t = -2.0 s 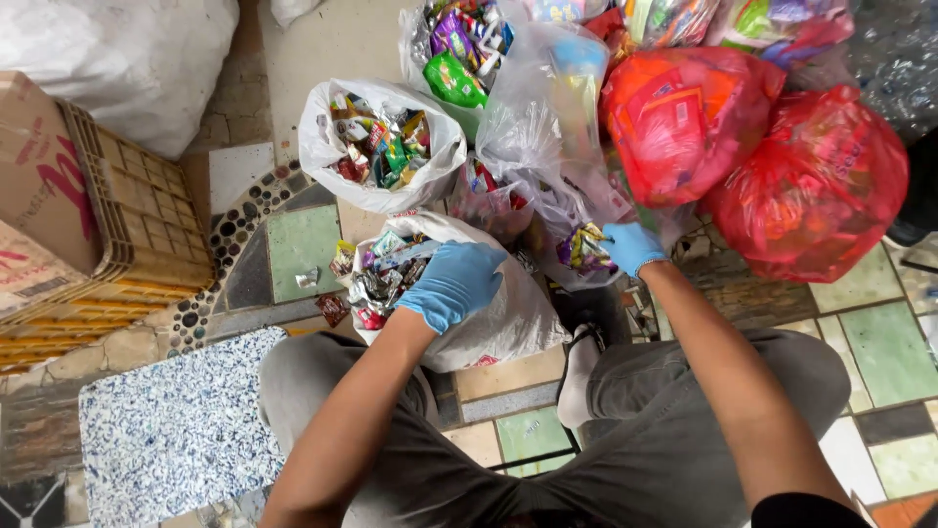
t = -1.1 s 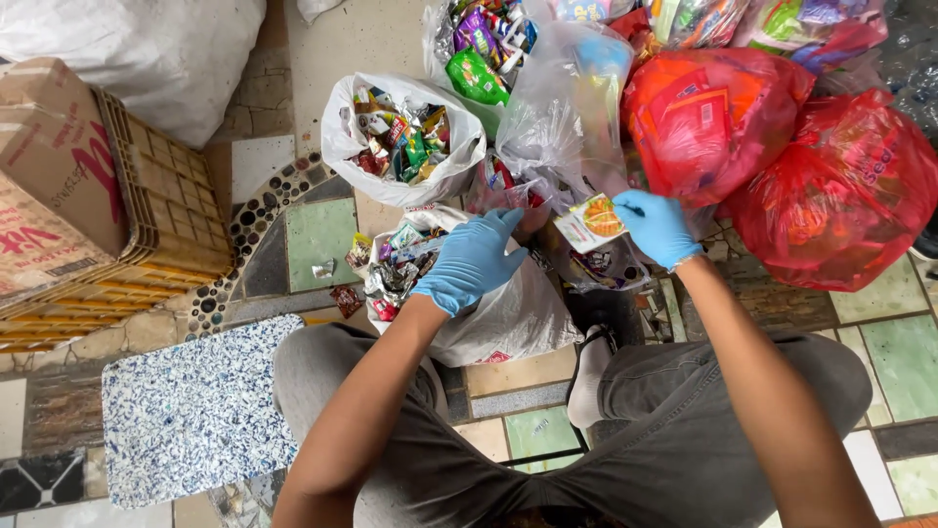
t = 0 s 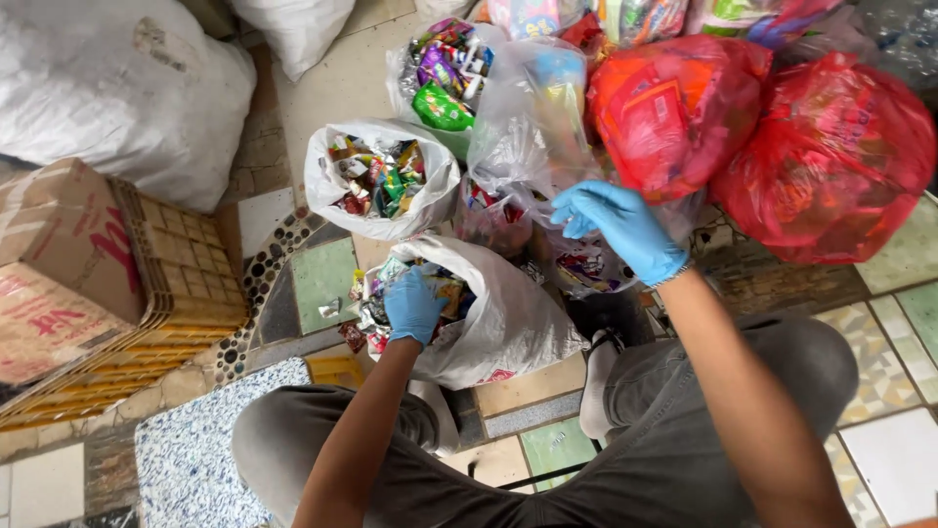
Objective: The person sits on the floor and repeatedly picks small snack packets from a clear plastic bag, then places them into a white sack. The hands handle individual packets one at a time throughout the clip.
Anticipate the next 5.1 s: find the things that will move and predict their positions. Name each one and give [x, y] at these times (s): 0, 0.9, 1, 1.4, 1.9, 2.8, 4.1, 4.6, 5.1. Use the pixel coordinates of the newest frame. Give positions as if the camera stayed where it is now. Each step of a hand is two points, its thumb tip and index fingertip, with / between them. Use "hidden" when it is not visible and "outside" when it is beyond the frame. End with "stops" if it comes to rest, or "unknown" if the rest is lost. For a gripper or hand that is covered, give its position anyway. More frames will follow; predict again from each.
white and orange snack packet: [424, 271] hidden hidden hidden [408, 293] stops
purple and yellow snack packet: [583, 268] [583, 268] [567, 268] [575, 238] [526, 262] [449, 302] stops
left hand: [443, 297]/[414, 276] [445, 273]/[433, 256] [444, 274]/[432, 256] [483, 270]/[472, 233] [510, 275]/[505, 252] [436, 297]/[439, 289] [426, 303]/[415, 306] [448, 310]/[453, 300] [467, 324]/[474, 306]
right hand: [572, 193]/[554, 200] [574, 273]/[581, 280] [579, 262]/[583, 269] [597, 217]/[594, 213] [552, 225]/[554, 218] [573, 212]/[558, 222] [578, 248]/[578, 249] [592, 276]/[595, 274] [592, 283]/[590, 287]

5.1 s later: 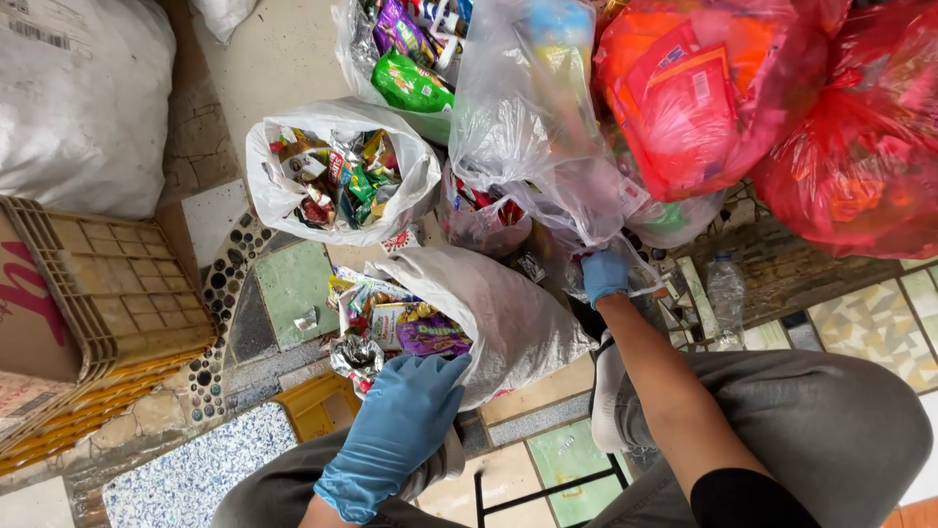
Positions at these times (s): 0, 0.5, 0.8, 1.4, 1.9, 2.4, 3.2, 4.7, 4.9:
red and silver snack wrapper: [582, 257] [588, 259] [601, 247] [460, 278] [437, 317] hidden hidden hidden hidden
left hand: [460, 383]/[467, 358] [466, 383]/[470, 359] [486, 353]/[488, 330] [447, 288]/[439, 279] [420, 325]/[417, 299] [456, 330]/[454, 317] [445, 328]/[437, 326] [425, 313]/[425, 291] [454, 318]/[453, 296]
right hand: [595, 265]/[593, 269] [600, 257]/[605, 259] [614, 241]/[617, 242] [528, 266]/[521, 252] [607, 258]/[618, 275] [634, 245]/[640, 262] [607, 248]/[614, 262] [599, 261]/[584, 263] [591, 270]/[577, 272]

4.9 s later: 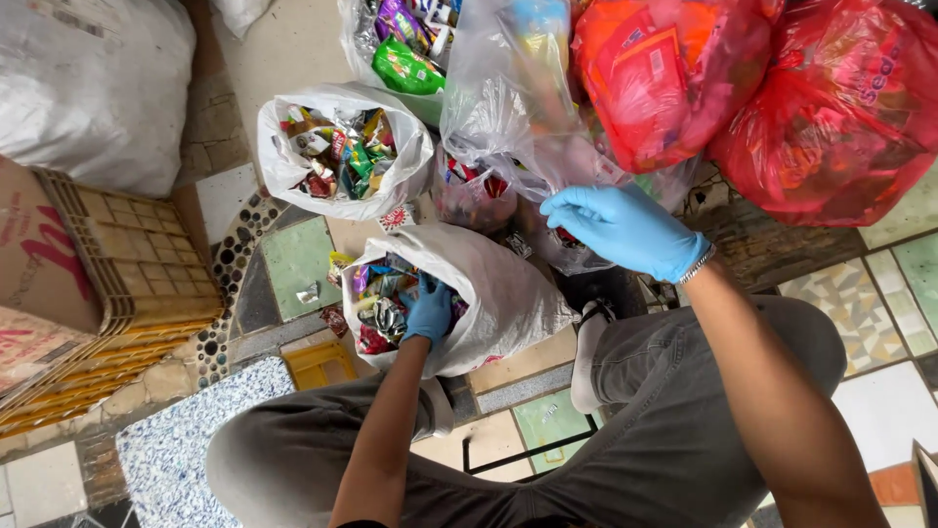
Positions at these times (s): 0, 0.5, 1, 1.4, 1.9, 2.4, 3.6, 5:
silver foil wrapper: hidden hidden hidden hidden hidden hidden [551, 248] [408, 271]
left hand: [452, 295]/[451, 275] [456, 323]/[463, 290] [446, 292]/[449, 281] [436, 306]/[436, 293] [440, 331]/[442, 304] [450, 341]/[453, 312] [513, 286]/[495, 236] [421, 282]/[421, 287]
right hand: [558, 211]/[548, 216] [598, 204]/[602, 212] [575, 230]/[578, 239] [565, 243]/[568, 244] [556, 247]/[566, 250] [560, 247]/[557, 250] [567, 238]/[558, 227] [542, 203]/[526, 212]

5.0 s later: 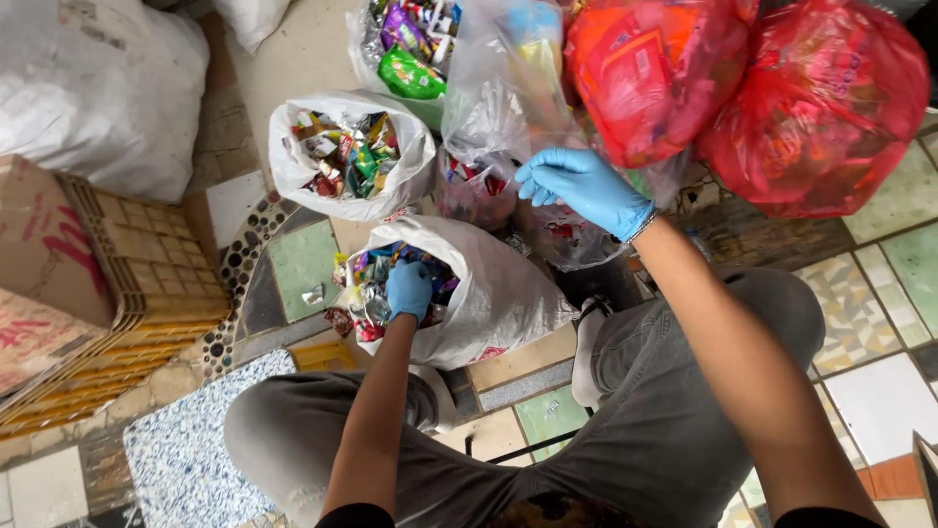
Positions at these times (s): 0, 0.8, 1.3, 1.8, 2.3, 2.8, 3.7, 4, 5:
small red sachet: hidden hidden hidden hidden hidden hidden [517, 242] [495, 261] [460, 283]
left hand: [421, 270]/[422, 275] [408, 276]/[403, 270] [440, 313]/[446, 287] [447, 317]/[451, 285] [448, 325]/[451, 291] [450, 322]/[455, 289] [509, 248]/[506, 220] [494, 255]/[492, 235] [429, 281]/[428, 286]
right hand: [532, 170]/[518, 179] [567, 193]/[560, 198] [572, 238]/[574, 242] [563, 228]/[573, 215] [573, 252]/[573, 248] [572, 231]/[573, 232] [523, 229]/[518, 216] [494, 247]/[487, 238] [530, 227]/[523, 232]

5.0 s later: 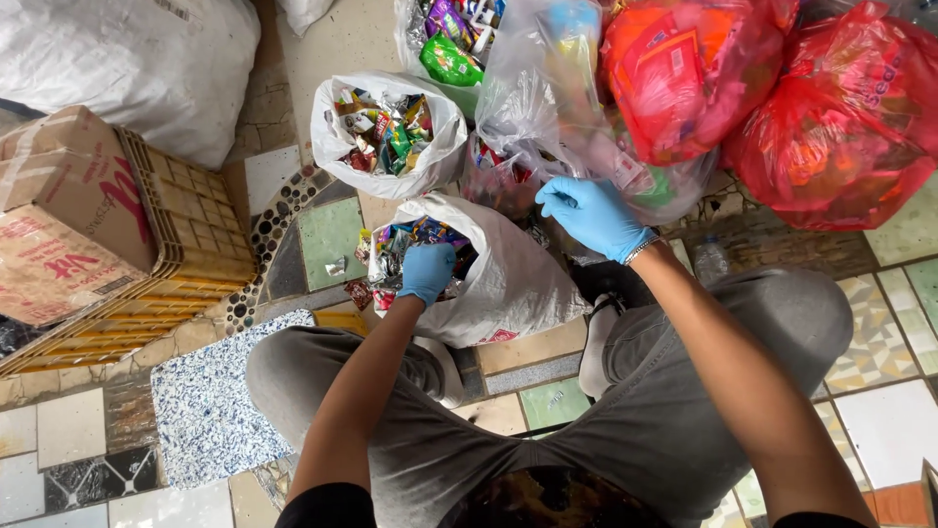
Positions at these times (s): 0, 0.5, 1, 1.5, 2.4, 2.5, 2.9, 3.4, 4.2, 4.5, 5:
small dark foil wrapper: hidden hidden hidden hidden [593, 229] [594, 228] [593, 222] [499, 221] hidden hidden hidden
left hand: [446, 257]/[445, 261] [453, 262]/[448, 261] [451, 256]/[456, 233] [451, 266]/[455, 238] [453, 268]/[457, 237] [455, 267]/[458, 238] [472, 267]/[473, 242] [518, 231]/[514, 196] [476, 257]/[471, 254] [463, 276]/[459, 262] [453, 270]/[455, 252]
right hand: [549, 199]/[542, 203] [606, 176]/[603, 175] [590, 230]/[584, 224] [589, 237]/[597, 216] [605, 227]/[606, 235] [605, 225]/[606, 231] [610, 214]/[610, 213] [514, 214]/[508, 211] [557, 178]/[548, 170] [606, 209]/[608, 219] [580, 229]/[579, 230]

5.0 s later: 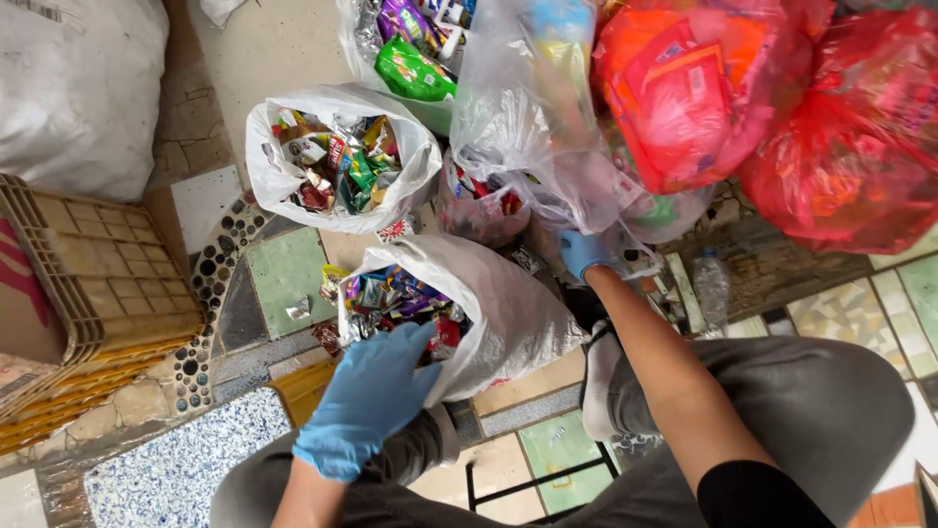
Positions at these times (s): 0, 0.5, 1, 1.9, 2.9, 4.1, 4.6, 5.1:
long yellow sachet: hidden hidden [582, 240] [512, 267] hidden [415, 319] stops
left hand: [436, 359]/[435, 329] [435, 362]/[431, 318] [464, 352]/[458, 315] [486, 306]/[487, 280] [433, 300]/[436, 305] [480, 393]/[491, 363] [505, 413]/[512, 401] [472, 394]/[491, 383]
right hand: [567, 249]/[565, 250] [557, 234]/[556, 238] [610, 224]/[602, 228] [565, 267]/[552, 266] [607, 266]/[599, 262] [600, 253]/[599, 259] [577, 246]/[569, 236] [573, 251]/[573, 248]

